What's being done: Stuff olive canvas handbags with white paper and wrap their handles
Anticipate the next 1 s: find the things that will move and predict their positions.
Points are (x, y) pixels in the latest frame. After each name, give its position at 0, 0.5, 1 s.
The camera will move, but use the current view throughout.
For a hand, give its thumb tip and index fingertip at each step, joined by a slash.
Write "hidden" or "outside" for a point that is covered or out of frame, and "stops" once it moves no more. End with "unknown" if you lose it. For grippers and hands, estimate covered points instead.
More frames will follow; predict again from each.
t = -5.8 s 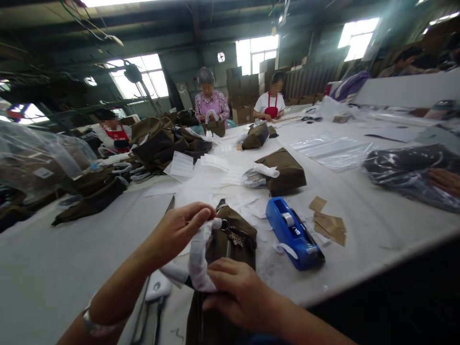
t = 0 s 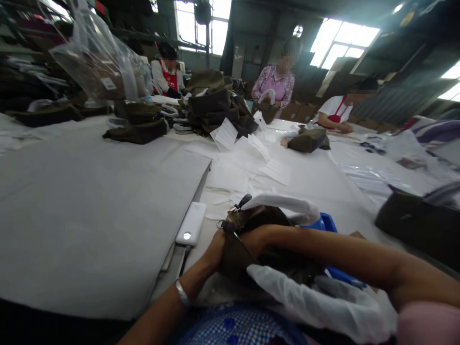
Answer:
olive canvas handbag with wrapped handles: (277, 257) (270, 247) (270, 247)
large white paper sheet: (101, 220) (50, 227) (61, 229)
left hand: (233, 222)/(243, 216) (153, 228)/(152, 222) (154, 217)/(147, 220)

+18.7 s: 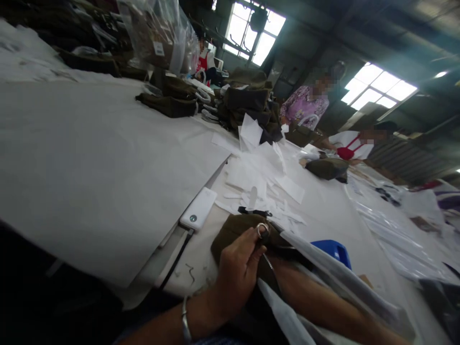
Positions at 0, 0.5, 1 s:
olive canvas handbag with wrapped handles: (270, 268) (269, 263) (356, 309)
large white paper sheet: (331, 321) (353, 326) (380, 333)
left hand: (261, 247)/(269, 226) (251, 220)/(256, 207) (329, 290)/(347, 249)

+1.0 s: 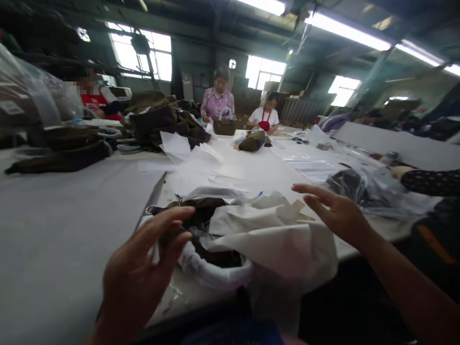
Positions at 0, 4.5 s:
olive canvas handbag with wrapped handles: (205, 235) (203, 251)
large white paper sheet: (273, 235) (203, 257)
left hand: (189, 235)/(186, 205) (240, 239)/(243, 240)
right hand: (303, 198)/(295, 188) (243, 247)/(241, 250)

